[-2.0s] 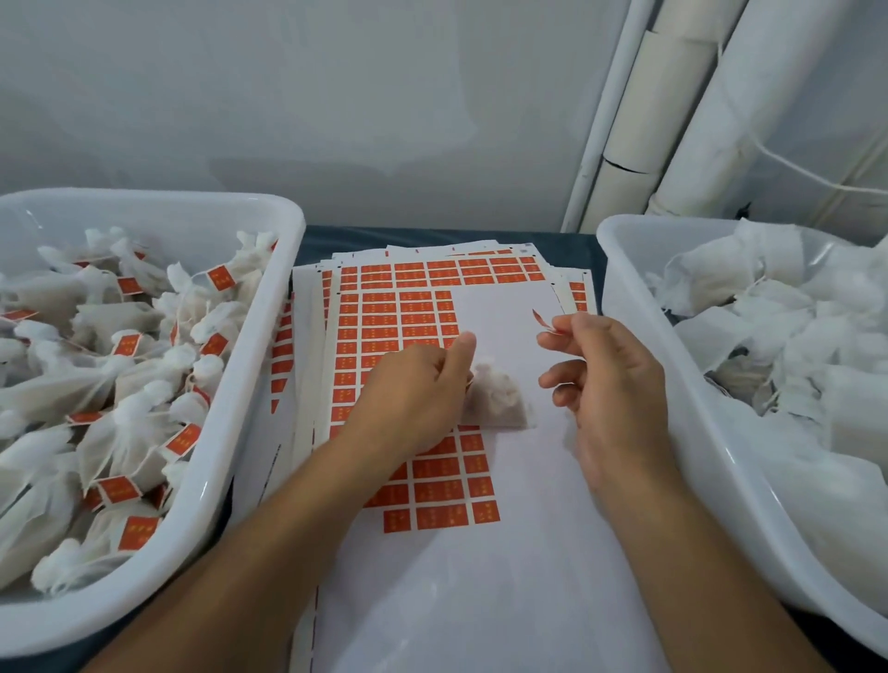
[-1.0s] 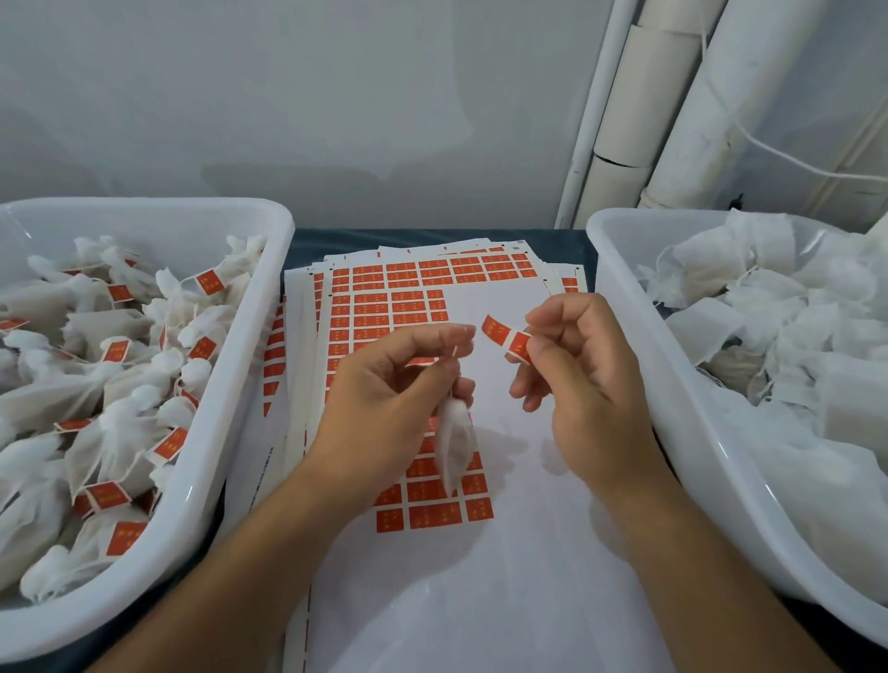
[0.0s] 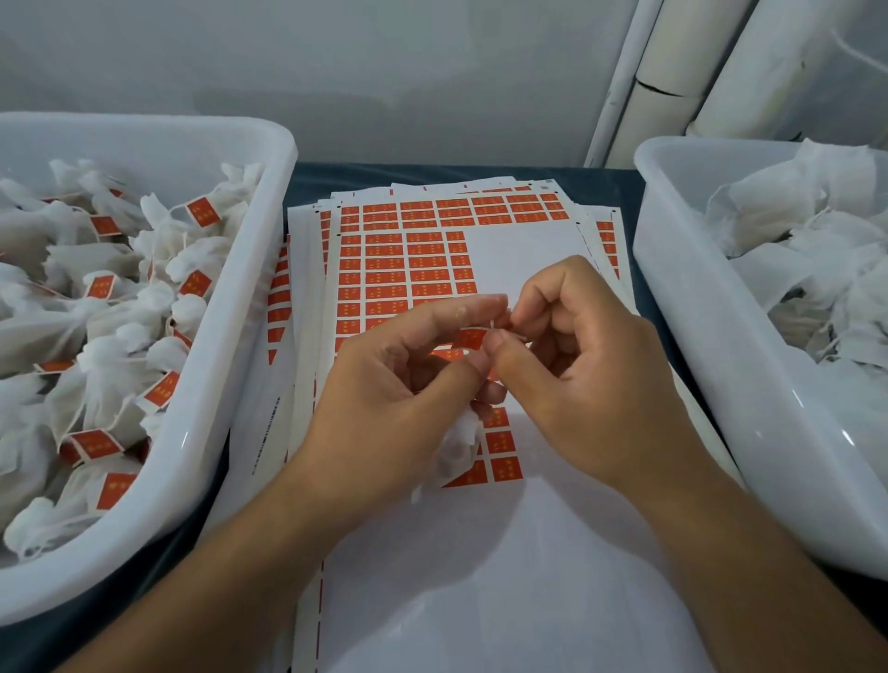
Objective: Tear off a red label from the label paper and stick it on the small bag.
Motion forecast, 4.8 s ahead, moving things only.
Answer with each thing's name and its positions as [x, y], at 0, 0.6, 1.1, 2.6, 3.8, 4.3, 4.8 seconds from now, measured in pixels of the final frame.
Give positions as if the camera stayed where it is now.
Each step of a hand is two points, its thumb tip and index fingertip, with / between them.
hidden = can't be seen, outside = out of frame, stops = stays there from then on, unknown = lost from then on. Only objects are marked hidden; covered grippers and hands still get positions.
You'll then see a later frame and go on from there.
small white drawstring bag: [455, 447] [446, 447] [431, 392] [456, 427] [308, 362] outside hidden
left hand: [486, 345]/[507, 300] [473, 331]/[480, 275] [508, 339]/[482, 280] [479, 322]/[488, 344] [375, 126]/[383, 68] outside [476, 221]/[508, 175]
right hand: [485, 332]/[515, 315] [480, 326]/[485, 310] [498, 304]/[497, 299] [487, 317]/[467, 301] [573, 245]/[528, 258] [537, 277]/[512, 283] [528, 280]/[503, 298]

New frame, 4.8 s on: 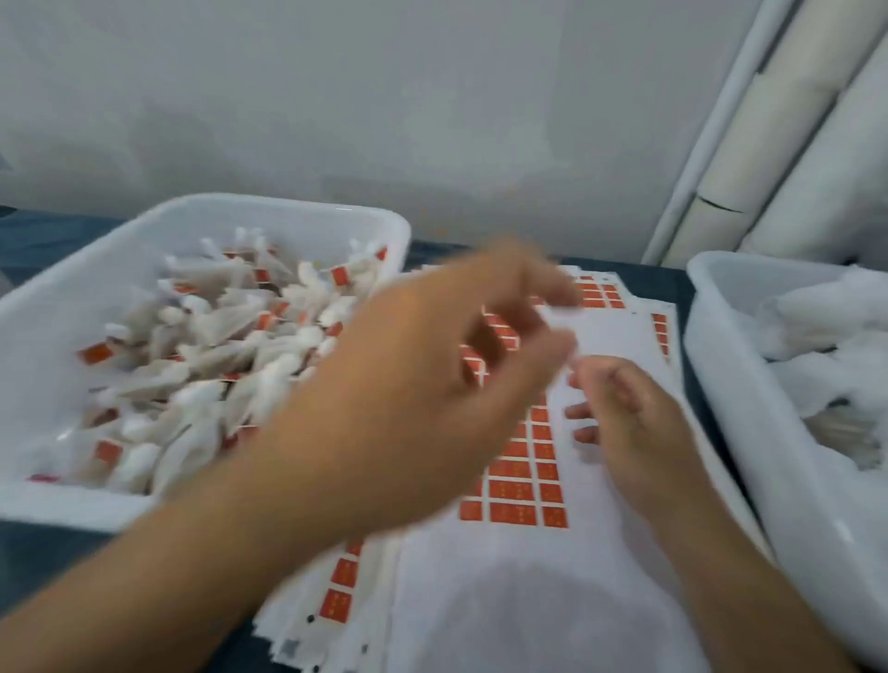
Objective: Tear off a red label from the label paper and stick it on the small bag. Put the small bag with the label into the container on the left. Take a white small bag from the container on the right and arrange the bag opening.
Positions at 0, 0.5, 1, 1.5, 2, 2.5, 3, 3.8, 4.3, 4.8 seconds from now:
small white drawstring bag: hidden [819, 379] [819, 379] [810, 379] [749, 254] [503, 404] [494, 415] [513, 426] [539, 418] [475, 374]
left hand: [582, 330]/[602, 309] [528, 422]/[520, 410] [506, 428]/[501, 412] [512, 426]/[509, 406] [545, 407]/[535, 387] [514, 380]/[516, 371] [515, 381]/[513, 373] [543, 445]/[526, 427] [525, 399]/[570, 459] [456, 353]/[513, 361]
right hand: [593, 359]/[568, 370] [582, 364]/[582, 358] [841, 225]/[836, 229] [818, 369]/[830, 373] [791, 179]/[806, 179] [544, 344]/[523, 334] [557, 366]/[543, 401] [603, 344]/[593, 364] [600, 347]/[586, 386] [534, 389]/[521, 421]

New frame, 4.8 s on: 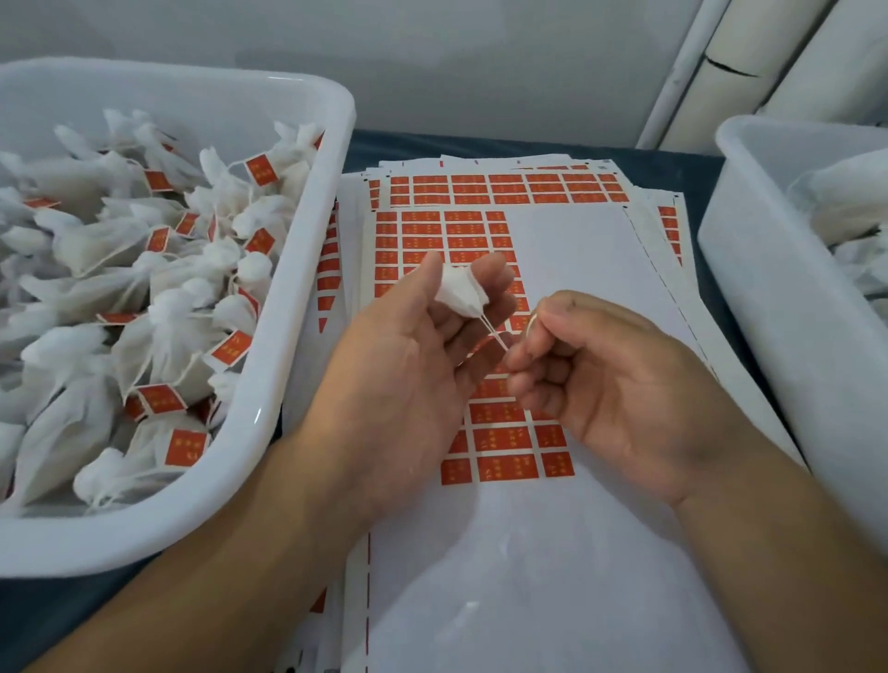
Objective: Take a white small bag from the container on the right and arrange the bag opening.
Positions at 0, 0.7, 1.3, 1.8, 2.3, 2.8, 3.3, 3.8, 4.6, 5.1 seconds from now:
small white drawstring bag: [459, 290] [500, 318] [513, 383] [532, 389] [532, 369] [488, 383] [493, 372] [535, 361] [555, 344] [537, 347]
left hand: [430, 263]/[507, 270] [576, 356]/[541, 377] [548, 369]/[535, 417] [494, 347]/[523, 426] [482, 319]/[520, 366] [459, 311]/[475, 332] [453, 267]/[487, 329] [530, 328]/[550, 348] [538, 310]/[546, 308] [517, 303]/[519, 320]
right hand: [541, 304]/[529, 350] [570, 282]/[567, 309] [526, 334]/[503, 352] [534, 339]/[508, 294] [504, 374]/[506, 350] [497, 357]/[481, 307] [493, 353]/[484, 323] [537, 307]/[523, 308] [541, 287]/[541, 306] [545, 294]/[523, 323]

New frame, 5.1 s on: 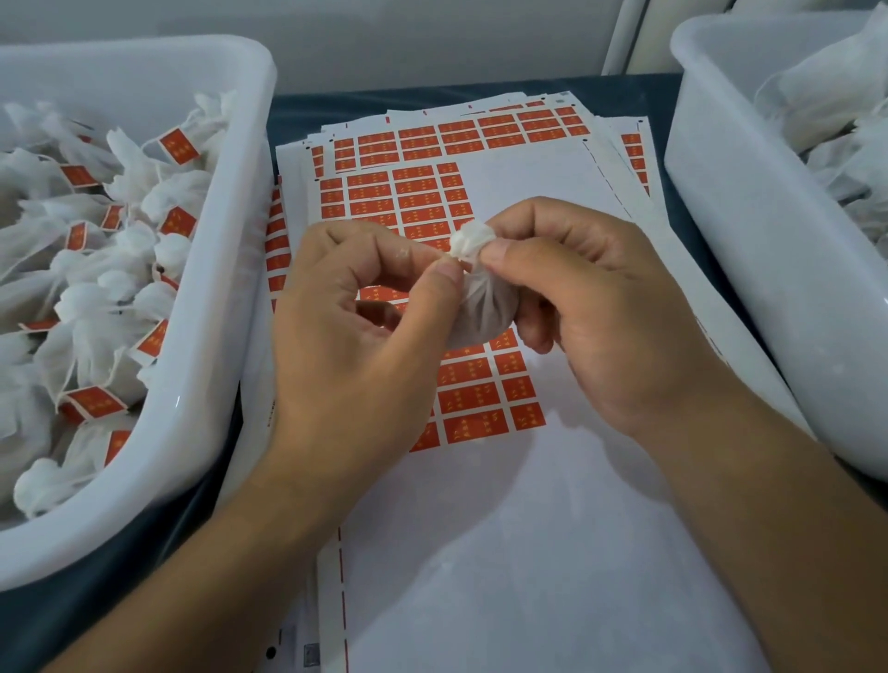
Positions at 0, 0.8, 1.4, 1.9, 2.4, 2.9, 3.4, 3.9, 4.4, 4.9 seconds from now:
small white drawstring bag: [480, 294] [481, 308] [480, 304] [482, 305] [469, 316] [507, 278] [490, 301] [461, 331] [460, 325] [455, 334]
left hand: [451, 249]/[455, 267] [465, 268]/[461, 246] [468, 278]/[464, 259] [441, 275]/[459, 323] [409, 276]/[417, 288] [429, 304]/[459, 341] [462, 241]/[479, 330] [421, 259]/[411, 321] [385, 234]/[359, 290] [369, 235]/[346, 285]
right hand: [483, 236]/[463, 270] [488, 266]/[454, 288] [493, 256]/[472, 295] [480, 254]/[475, 280] [461, 261]/[438, 266] [502, 214]/[498, 231] [481, 239]/[473, 256] [444, 266]/[430, 270] [440, 274]/[449, 258] [434, 314]/[432, 243]

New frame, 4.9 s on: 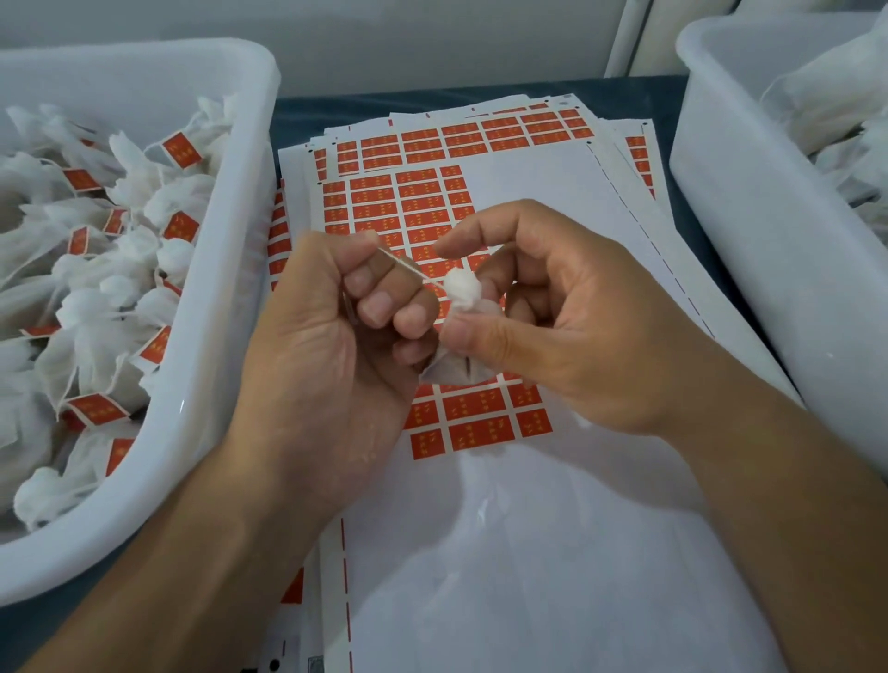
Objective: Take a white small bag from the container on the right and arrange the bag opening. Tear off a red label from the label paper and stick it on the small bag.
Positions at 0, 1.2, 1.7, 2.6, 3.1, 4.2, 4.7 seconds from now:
small white drawstring bag: [462, 340] [493, 335] [493, 333] [492, 334] [489, 332] [460, 369] [460, 369]
sheet of red labels: [527, 380] [527, 380] [527, 380] [527, 388] [534, 375] [547, 378] [543, 380]
left hand: [374, 240]/[352, 291] [361, 552]/[327, 434] [328, 609]/[304, 542] outside [394, 424]/[344, 355] [409, 441]/[411, 390] [400, 444]/[374, 385]
right hand: [440, 320]/[438, 248] [467, 283]/[490, 238] [475, 273]/[486, 253] [473, 276]/[485, 264] [472, 264]/[500, 208] [394, 477]/[423, 422] [427, 423]/[458, 432]

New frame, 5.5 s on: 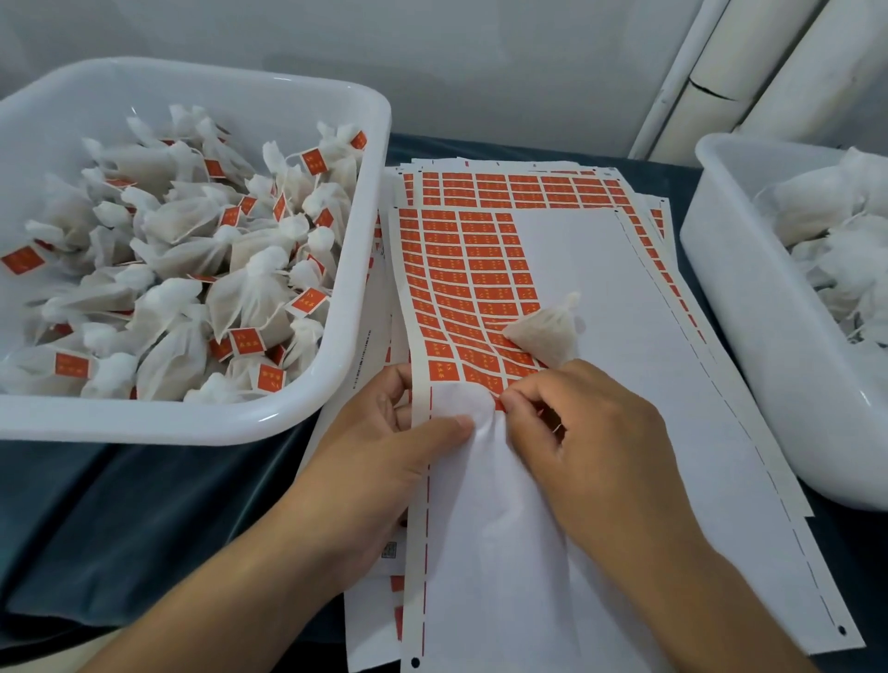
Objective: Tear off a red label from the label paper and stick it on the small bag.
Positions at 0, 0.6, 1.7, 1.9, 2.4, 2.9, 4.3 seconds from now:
left hand: [474, 407]/[458, 358] [489, 437]/[477, 367] [494, 453]/[477, 374] [497, 455]/[475, 378] [499, 458]/[475, 367] [492, 460]/[477, 371] [502, 427]/[483, 358]
right hand: [496, 406]/[511, 410] [497, 452]/[484, 424] [488, 445]/[483, 421] [501, 436]/[490, 430] [518, 413]/[511, 420] [501, 432]/[502, 436] [507, 423]/[512, 436]

